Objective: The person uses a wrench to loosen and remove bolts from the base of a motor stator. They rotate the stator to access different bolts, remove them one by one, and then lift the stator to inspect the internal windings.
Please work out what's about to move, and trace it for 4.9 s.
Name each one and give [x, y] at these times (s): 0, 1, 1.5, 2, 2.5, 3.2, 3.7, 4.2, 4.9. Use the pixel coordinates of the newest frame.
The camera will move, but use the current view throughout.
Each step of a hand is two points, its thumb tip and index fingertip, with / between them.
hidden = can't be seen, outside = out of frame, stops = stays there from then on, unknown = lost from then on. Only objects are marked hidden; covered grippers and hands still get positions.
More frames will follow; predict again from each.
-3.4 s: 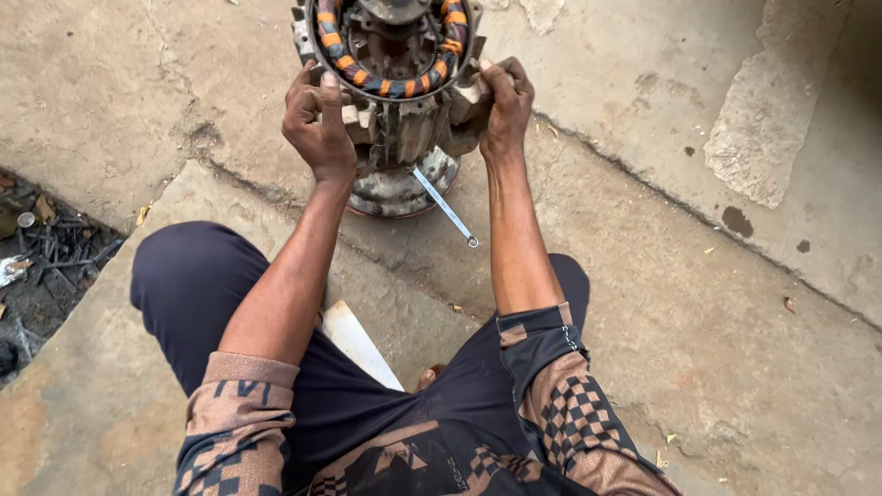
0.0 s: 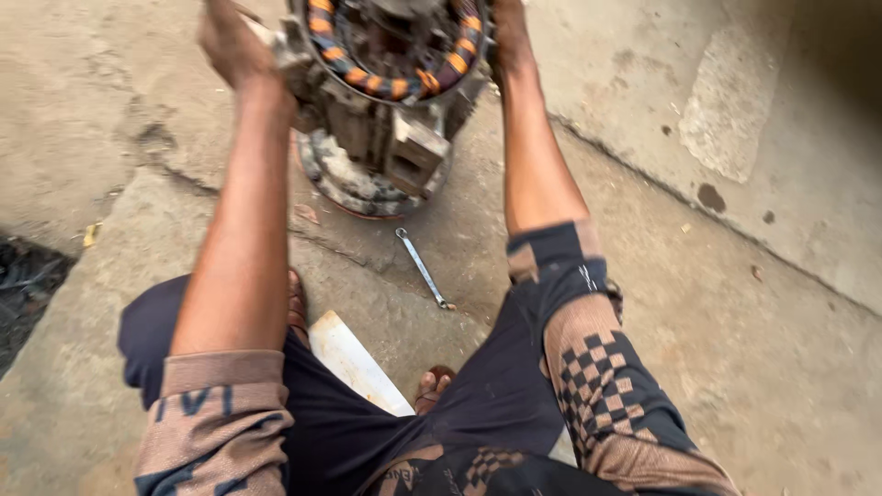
finned motor stator with orange-tied windings: [389, 76] [388, 64] [387, 58] [402, 54] [400, 59] [398, 77] [401, 73] [413, 72] [393, 76]
left hand: outside/[239, 12] outside outside outside outside unknown
right hand: outside [504, 21]/[494, 38] [488, 18]/[490, 11] outside outside outside outside [474, 8]/outside [422, 254]/[427, 252]

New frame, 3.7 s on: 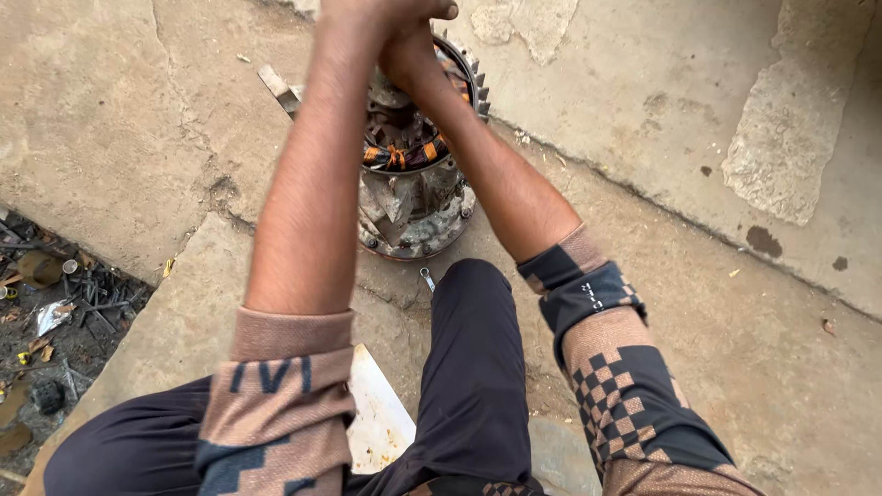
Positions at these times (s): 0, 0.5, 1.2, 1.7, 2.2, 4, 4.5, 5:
finned motor stator with orange-tied windings: [411, 138] [411, 142] [401, 141] [406, 148] [400, 148] hidden [400, 139] [391, 118]
silver ring wrench: [430, 281] [430, 281] [450, 308] [458, 262] [420, 261] hidden [424, 267] [419, 239]
right hand: [343, 13]/outside [460, 88]/[477, 58] [445, 294]/[451, 292] [454, 237]/[458, 240] [412, 225]/[411, 219] [444, 242]/[445, 237] [420, 247]/[426, 230] [415, 233]/[427, 219]

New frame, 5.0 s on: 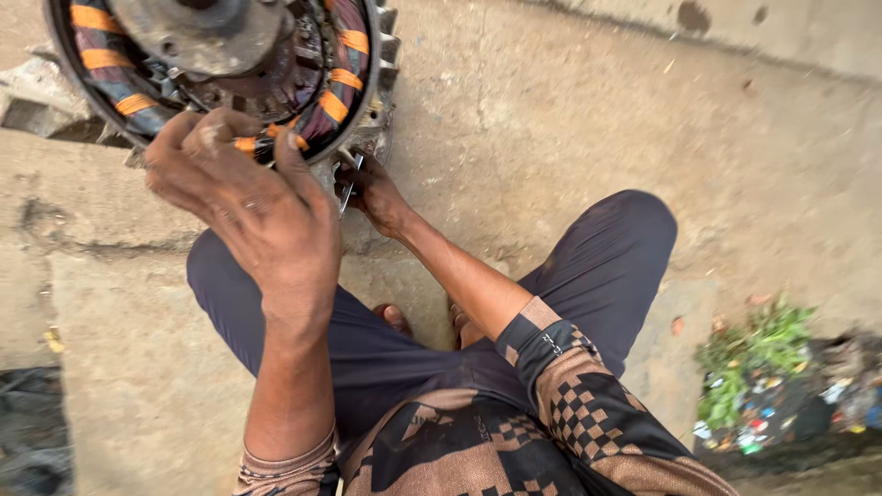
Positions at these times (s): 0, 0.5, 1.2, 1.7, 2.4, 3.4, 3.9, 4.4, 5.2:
finned motor stator with orange-tied windings: [241, 69] [246, 68] [248, 82] [202, 89] [177, 99] [156, 115] [145, 124] [259, 52] [214, 44]
silver ring wrench: [350, 186] [343, 199] [333, 217] [354, 212] [382, 139] [357, 95] [348, 96] [361, 95] [393, 83]
left hand: [276, 148]/[218, 153] [227, 184]/[141, 166] [181, 170]/[76, 158] [124, 182]/outside [113, 226]/[63, 240] unknown
right hand: [335, 170]/[338, 143] [380, 143]/[370, 129] [322, 177]/[317, 193] [318, 172]/[315, 172] [376, 162]/[371, 147] [368, 82]/[359, 75] [353, 96]/[336, 91] [364, 86]/[368, 87] [408, 86]/[389, 81]

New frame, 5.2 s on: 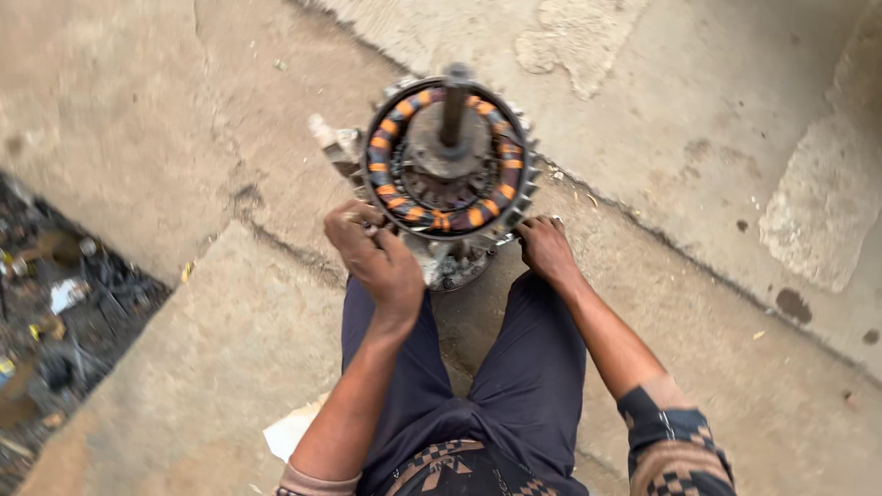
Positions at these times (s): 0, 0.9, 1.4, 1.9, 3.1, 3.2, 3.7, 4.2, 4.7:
finned motor stator with orange-tied windings: [445, 168] [441, 161] [439, 159] [432, 153] [438, 163] [437, 161] [437, 163] [441, 165] [444, 166]
silver ring wrench: [518, 236] hidden hidden [610, 216] hidden hidden hidden [540, 182] [570, 185]
left hand: [380, 228]/[378, 221] [420, 245]/[423, 241] [411, 234]/[417, 238] [382, 221]/[364, 201] [314, 125]/[340, 134] [309, 125]/[339, 134] [302, 138]/[339, 140] [292, 137]/[324, 133] [292, 133]/[325, 136]
right hand: [528, 242]/[516, 233] [520, 270]/[511, 253] [520, 263]/[509, 244] [592, 202]/[594, 203] [559, 170]/[572, 171] [556, 167]/[571, 164] [525, 178]/[543, 161] [522, 159]/[533, 152] [568, 175]/[562, 174]

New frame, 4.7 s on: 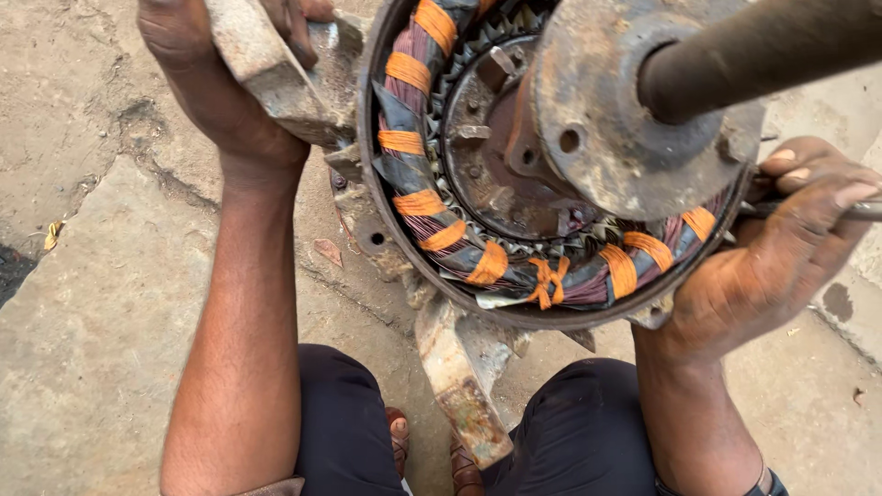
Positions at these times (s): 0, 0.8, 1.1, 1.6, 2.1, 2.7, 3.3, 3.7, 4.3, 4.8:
finned motor stator with orange-tied windings: [544, 135] [543, 131] [546, 130] [541, 125] [538, 128] [534, 128] [542, 132] [525, 137] [512, 139] [487, 145]
silver ring wrench: [820, 209] [844, 206] [850, 204] [865, 204] [829, 200] [817, 217] [830, 227] [800, 252] [804, 235] [782, 230]
left hand: [175, 9]/[263, 25] [231, 40]/[249, 11] [245, 42]/outside [145, 12]/[240, 10] [119, 2]/[249, 60] [121, 1]/[236, 41] [171, 10]/[261, 33] [123, 28]/[263, 67] [86, 27]/[235, 69] [71, 61]/[211, 84]
right hand: [832, 190]/[792, 176] [826, 195]/[781, 176] [826, 186]/[766, 183] [815, 186]/[747, 175] [790, 185]/[736, 172] [795, 194]/[729, 178] [805, 208]/[737, 188] [770, 223]/[756, 192] [790, 216]/[715, 190] [772, 209]/[709, 189]

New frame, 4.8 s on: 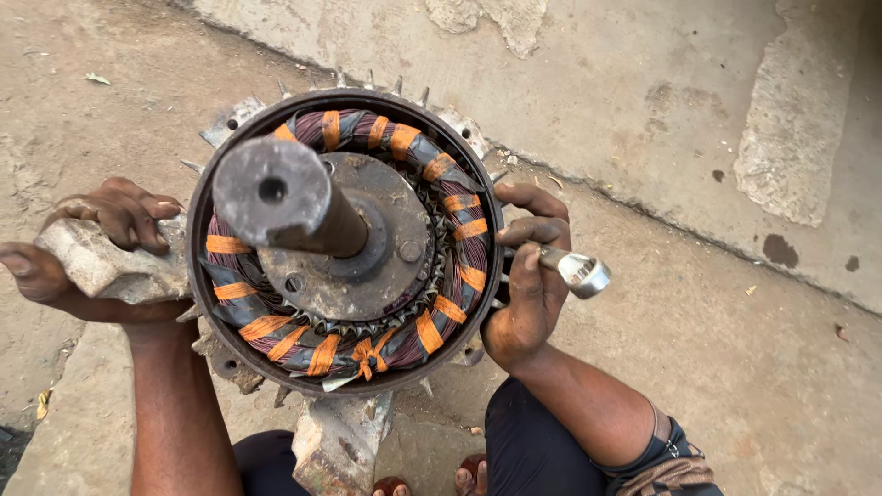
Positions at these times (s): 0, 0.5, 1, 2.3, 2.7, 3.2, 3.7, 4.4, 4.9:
finned motor stator with orange-tied windings: [345, 248] [334, 264] [334, 273] [351, 245] [360, 250] [369, 250] [371, 250] [368, 245] [354, 236]
silver ring wrench: [554, 260] [569, 298] [566, 310] [590, 260] [622, 268] [654, 282] [657, 282] [641, 270] [571, 234]
left hand: [12, 283]/[133, 257] outside/[90, 297] outside/[66, 286] [43, 239]/[185, 211] [62, 243]/[201, 205] [61, 255]/[203, 210] [63, 253]/[196, 207] [84, 250]/[207, 204] [74, 227]/[188, 198]
right hand: [535, 250]/[502, 241] [536, 269]/[507, 254] [544, 284]/[512, 276] [569, 241]/[546, 225] [594, 242]/[576, 217] [609, 241]/[593, 214] [603, 244]/[587, 223] [600, 238]/[586, 223] [549, 222]/[530, 211]

